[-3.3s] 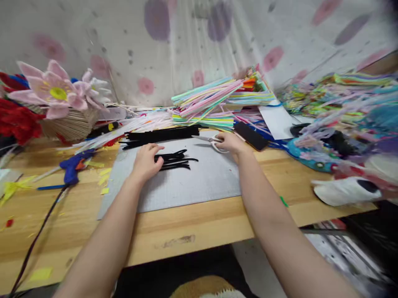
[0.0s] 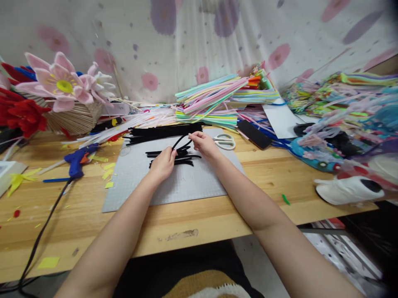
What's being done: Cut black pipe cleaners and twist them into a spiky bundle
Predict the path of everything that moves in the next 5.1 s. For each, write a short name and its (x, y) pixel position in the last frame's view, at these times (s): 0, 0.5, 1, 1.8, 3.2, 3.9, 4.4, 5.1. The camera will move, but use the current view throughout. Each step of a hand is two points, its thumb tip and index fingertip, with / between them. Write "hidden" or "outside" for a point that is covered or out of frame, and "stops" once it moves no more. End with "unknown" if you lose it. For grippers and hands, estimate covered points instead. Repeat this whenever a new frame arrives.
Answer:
white-handled scissors: (221, 142) (221, 142) (216, 141) (184, 150) (212, 133) (213, 141) (217, 142) (218, 143)
black pipe cleaner: (181, 142) (180, 144) (164, 141) (162, 141) (160, 141) (171, 147) (171, 147) hidden
left hand: (175, 151)/(176, 157) (170, 152)/(171, 159) (154, 148)/(157, 153) (155, 147)/(158, 152) (154, 146)/(156, 148) (156, 140)/(155, 137) (152, 128)/(152, 127) (170, 140)/(172, 143)
right hand: (188, 133)/(193, 138) (195, 132)/(197, 134) (222, 145)/(220, 141) (189, 134)/(174, 156) (207, 127)/(209, 139) (215, 144)/(212, 140) (222, 144)/(216, 140) (203, 125)/(204, 130)

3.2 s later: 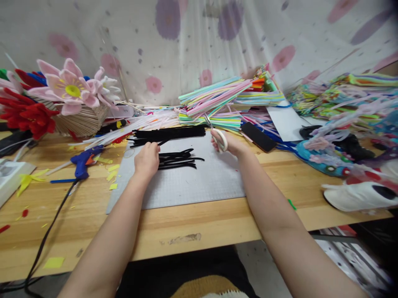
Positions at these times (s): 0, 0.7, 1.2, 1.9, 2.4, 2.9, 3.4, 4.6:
white-handled scissors: (216, 136) (216, 144) (220, 145) (222, 147) (222, 147) (222, 147) (222, 147) (219, 144)
black pipe cleaner: (164, 143) (174, 149) (174, 149) hidden hidden hidden hidden hidden
black pipe cleaner: hidden hidden hidden (190, 133) (180, 150) (180, 149) (187, 146) (172, 143)
left hand: (158, 148)/(159, 150) (159, 142)/(158, 139) (155, 130)/(155, 129) (174, 142)/(175, 145) (180, 152)/(185, 154) (183, 153)/(184, 158) (182, 156)/(182, 159) (163, 151)/(167, 154)
right hand: (210, 129)/(212, 141) (218, 146)/(215, 142) (225, 146)/(220, 143) (206, 128)/(207, 132) (183, 142)/(186, 146) (179, 147)/(182, 151) (194, 134)/(198, 141) (227, 147)/(225, 144)

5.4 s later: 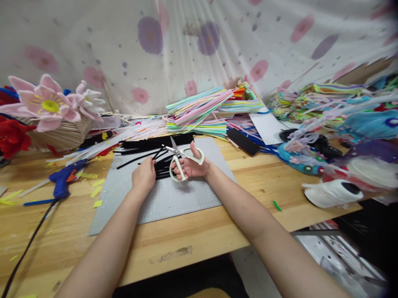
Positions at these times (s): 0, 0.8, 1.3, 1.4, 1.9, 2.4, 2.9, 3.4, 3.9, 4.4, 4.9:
white-handled scissors: (182, 158) (185, 156) (184, 156) (185, 158) (203, 149) (211, 154) (208, 157) stops
black pipe cleaner: (160, 153) (171, 154) (167, 152) (165, 152) (165, 159) (161, 159) (161, 159) hidden hidden hidden hidden
black pipe cleaner: (144, 156) (144, 156) (144, 156) (144, 156) (144, 156) (151, 155) (157, 144) (169, 147) (164, 156) (167, 163) (169, 157)
left hand: (153, 162)/(155, 163) (162, 164)/(164, 166) (156, 162)/(160, 163) (154, 160)/(158, 161) (159, 163)/(158, 156) (139, 162)/(138, 158) (136, 155)/(137, 153) (150, 157)/(149, 156) (159, 159)/(162, 163) (168, 163)/(171, 164) (167, 165)/(169, 169)
right hand: (186, 143)/(173, 166) (193, 138)/(180, 155) (191, 138)/(183, 160) (189, 142)/(185, 164) (206, 152)/(207, 151) (216, 154)/(211, 152) (204, 143)/(200, 133) (194, 141)/(192, 140) (174, 155)/(180, 158) (165, 165)/(167, 163) (176, 150)/(181, 153)

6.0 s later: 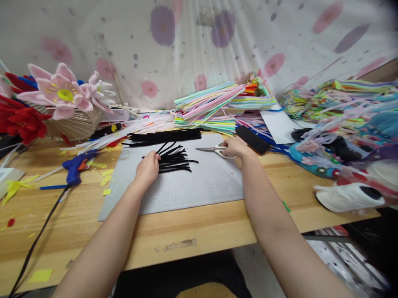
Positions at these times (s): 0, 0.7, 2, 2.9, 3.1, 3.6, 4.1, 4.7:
white-handled scissors: (216, 150) (198, 144) (193, 150) (209, 142) (213, 145) (213, 149) stops
black pipe cleaner: (166, 147) (161, 148) (176, 149) (168, 147) (169, 151) (168, 151) hidden hidden
left hand: (156, 155)/(160, 159) (153, 155)/(156, 159) (167, 158)/(170, 161) (157, 153)/(160, 153) (166, 159)/(163, 148) (158, 145)/(158, 142) (152, 133)/(154, 131) (152, 141)/(155, 140)
right hand: (224, 153)/(222, 150) (195, 134)/(190, 148) (198, 136)/(183, 156) (201, 148)/(208, 151) (218, 153)/(217, 149) (226, 151)/(215, 148) (226, 150)/(216, 145) (215, 145)/(212, 142)

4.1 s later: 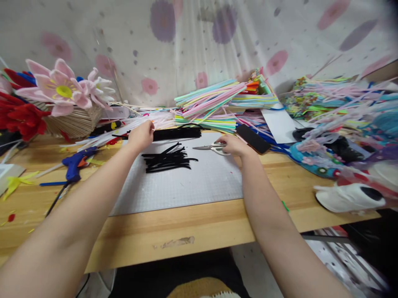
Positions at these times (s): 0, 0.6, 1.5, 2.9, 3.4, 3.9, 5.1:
black pipe cleaner: (155, 129) (156, 130) (161, 126) (173, 152) (176, 151) (177, 153) (176, 148)
left hand: (151, 131)/(153, 129) (152, 138)/(154, 138) (143, 124)/(140, 126) (175, 152)/(177, 151) (177, 153)/(183, 159) (181, 157)/(182, 161) (172, 152)/(176, 160)
right hand: (225, 149)/(216, 144) (215, 144)/(212, 141) (191, 143)/(191, 127) (172, 152)/(179, 155) (176, 144)/(180, 148) (175, 147)/(179, 151) (182, 142)/(188, 144)

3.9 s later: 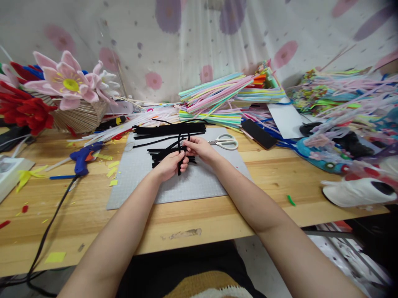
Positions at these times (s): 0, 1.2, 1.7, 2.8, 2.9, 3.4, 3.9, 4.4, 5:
white-handled scissors: (223, 142) (223, 142) (219, 142) (195, 144) (193, 147) (194, 144) (195, 144) stops
black pipe cleaner: (183, 147) (182, 142) (173, 142) (163, 141) (163, 141) (180, 145) (181, 144) (181, 143) (180, 141)
left hand: (187, 152)/(189, 155) (178, 147)/(182, 155) (168, 148)/(172, 153) (161, 146)/(165, 150) (162, 146)/(166, 150) (177, 152)/(178, 157) stops
right hand: (181, 141)/(185, 145) (188, 136)/(193, 139) (232, 142)/(224, 139) (202, 128)/(186, 154) (200, 130)/(185, 159) (200, 131)/(181, 155) (199, 130)/(180, 153) (202, 128)/(185, 149) (201, 128)/(191, 152)

